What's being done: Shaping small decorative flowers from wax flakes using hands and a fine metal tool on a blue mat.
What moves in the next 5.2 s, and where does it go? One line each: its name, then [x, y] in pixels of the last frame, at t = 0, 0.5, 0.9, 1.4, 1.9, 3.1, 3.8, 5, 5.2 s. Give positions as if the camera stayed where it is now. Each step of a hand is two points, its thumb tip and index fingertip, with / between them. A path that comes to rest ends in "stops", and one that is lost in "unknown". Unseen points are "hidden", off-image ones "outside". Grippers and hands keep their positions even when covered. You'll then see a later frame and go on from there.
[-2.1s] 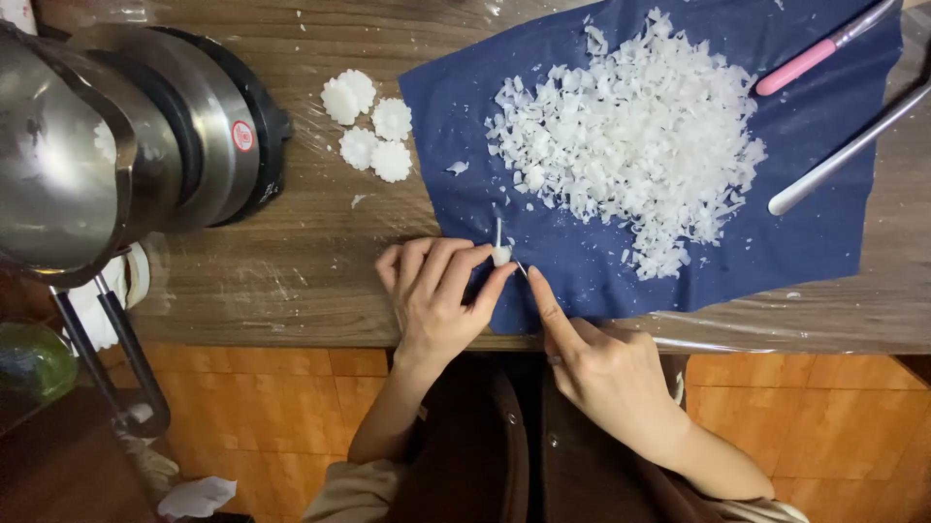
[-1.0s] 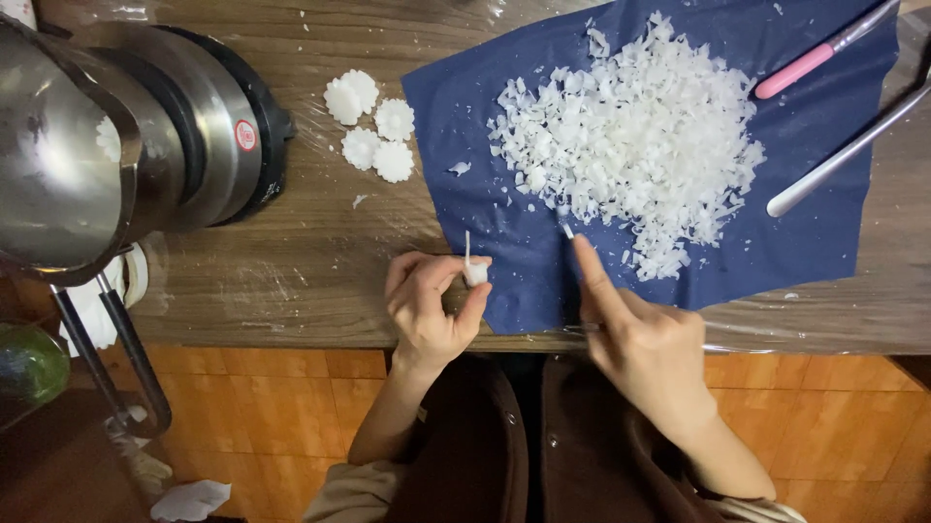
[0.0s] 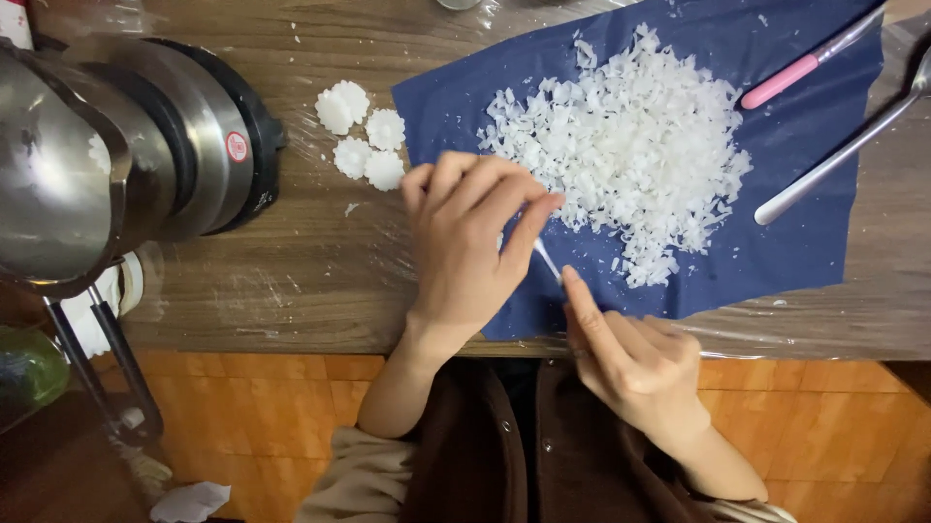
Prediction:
small white wax piece with wick: [499, 241] [499, 241] [494, 246] [491, 246] [492, 244] [492, 247] [493, 248] [508, 261] [505, 257]
thin metal craft knife: [556, 272] [529, 269] [520, 274] [514, 263] [525, 267] [509, 268] [508, 265] [530, 287] [537, 295]
left hand: [569, 194]/[543, 199] [479, 218]/[485, 218] [500, 248]/[487, 241] [500, 248]/[486, 249] [497, 250]/[485, 246] [496, 250]/[486, 251] [500, 253]/[488, 250] [532, 271]/[519, 262] [538, 258]/[526, 268]
right hand: [576, 305]/[569, 273] [560, 334]/[539, 273] [538, 333]/[530, 272] [549, 324]/[527, 266] [557, 324]/[535, 263] [555, 332]/[520, 266] [553, 323]/[519, 263] [572, 338]/[534, 294] [582, 347]/[546, 300]

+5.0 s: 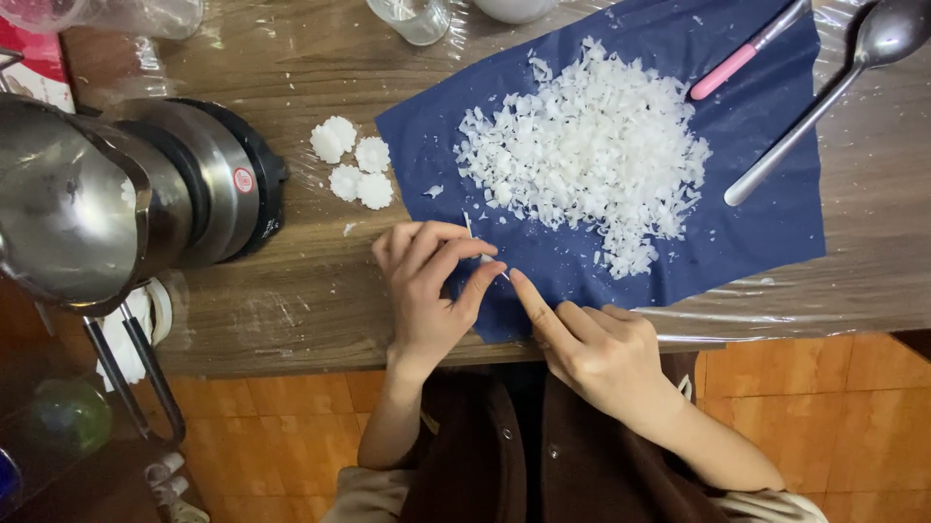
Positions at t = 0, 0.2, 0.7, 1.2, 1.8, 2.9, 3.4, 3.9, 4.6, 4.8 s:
left hand: [507, 261]/[494, 254] [506, 246]/[498, 258] [465, 220]/[461, 220] [474, 251]/[468, 244] [477, 262]/[474, 261] [481, 264]/[485, 256] [482, 265]/[482, 258] [492, 263]/[487, 260] [483, 263]/[484, 259] [483, 260]/[482, 262]
right hand: [552, 321]/[512, 283] [560, 328]/[522, 287] [543, 324]/[519, 275] [532, 319]/[504, 269] [538, 330]/[508, 280] [539, 331]/[513, 286] [562, 331]/[507, 281] [558, 328]/[515, 277] [548, 324]/[518, 274] [546, 329]/[510, 283]

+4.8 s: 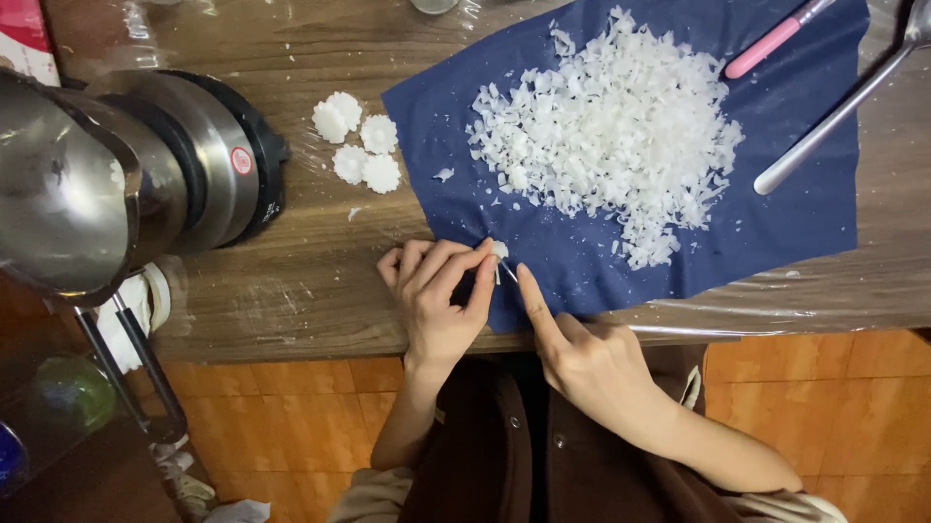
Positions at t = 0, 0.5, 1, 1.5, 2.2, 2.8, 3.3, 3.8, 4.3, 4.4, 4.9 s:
right hand: [558, 322]/[522, 274] [566, 330]/[522, 275] [567, 324]/[524, 270] [566, 324]/[533, 263] [558, 323]/[523, 278] [548, 317]/[515, 266] [552, 308]/[518, 259] [560, 323]/[515, 267] [547, 321]/[515, 260] stops

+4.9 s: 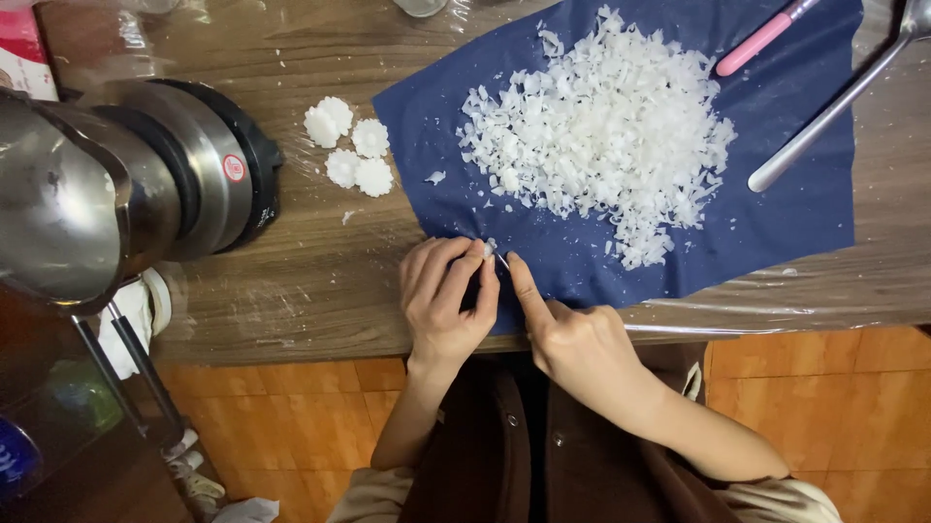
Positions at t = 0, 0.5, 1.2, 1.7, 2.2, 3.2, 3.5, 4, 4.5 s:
left hand: [487, 256]/[485, 250] [469, 256]/[470, 248] [472, 258]/[469, 258] [478, 261]/[476, 263] [484, 261]/[482, 264] [485, 263]/[487, 268] stops
right hand: [539, 321]/[514, 259] [549, 324]/[504, 271] [551, 328]/[505, 273] [554, 333]/[512, 273] [557, 336]/[517, 273] [571, 332]/[521, 270] [565, 340]/[522, 275] [554, 337]/[519, 275] [554, 335]/[519, 275]

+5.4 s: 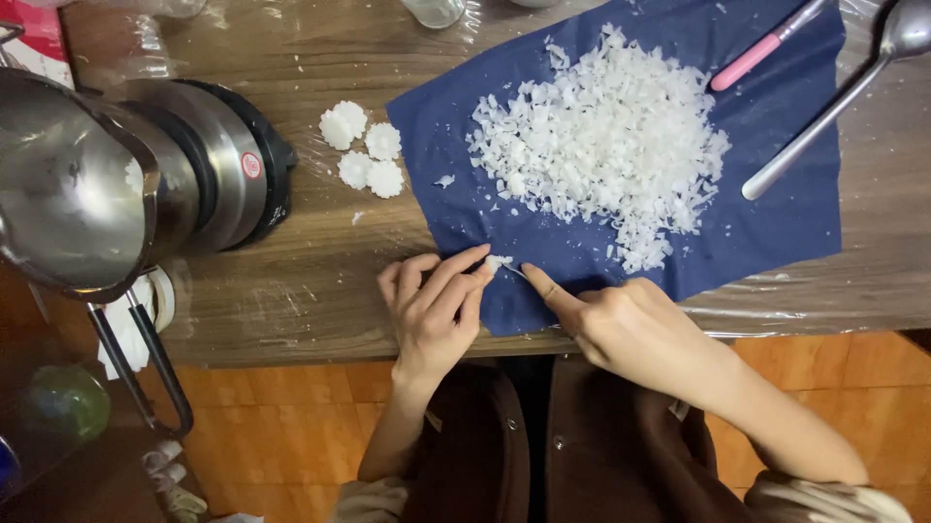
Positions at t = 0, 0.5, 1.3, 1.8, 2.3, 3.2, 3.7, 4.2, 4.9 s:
thin metal craft knife: [521, 275] [504, 277] stops
left hand: [486, 266]/[485, 279] [494, 273]/[480, 268] [478, 265]/[477, 264] [480, 266]/[478, 264] [480, 267]/[479, 265] [473, 261]/[473, 260] [474, 261]/[473, 265] stops
right hand: [576, 326]/[536, 273] [547, 321]/[508, 276] [547, 323]/[509, 277] [554, 323]/[509, 275] [546, 322]/[506, 273] [552, 327]/[511, 282] stops

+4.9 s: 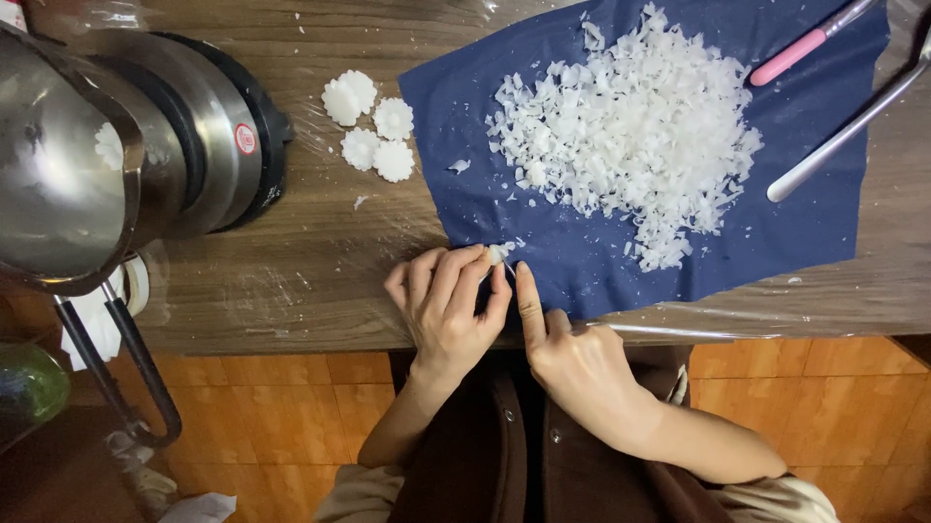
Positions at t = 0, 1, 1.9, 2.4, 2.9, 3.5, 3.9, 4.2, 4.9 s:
small white wax piece with wick: [495, 253] [495, 255] [496, 255] [495, 254] [499, 255] [495, 258] [516, 220] [514, 218] [522, 232]
thin metal craft knife: [512, 273] [519, 269] [513, 271] [513, 269] [513, 265] [596, 223] [596, 229] [619, 230] [556, 255]
left hand: [493, 259]/[491, 260] [491, 257]/[489, 260] [495, 258]/[493, 257] [496, 259]/[493, 258] [496, 260]/[494, 261] [498, 262]/[489, 262] [548, 233]/[548, 210] [516, 226]/[504, 195] [511, 231]/[512, 226]
right hand: [568, 321]/[523, 270] [574, 311]/[535, 264] [564, 318]/[524, 266] [568, 317]/[523, 265] [565, 313]/[524, 263] [625, 270]/[605, 222] [615, 264]/[608, 226] [630, 262]/[629, 221] [580, 297]/[569, 255]

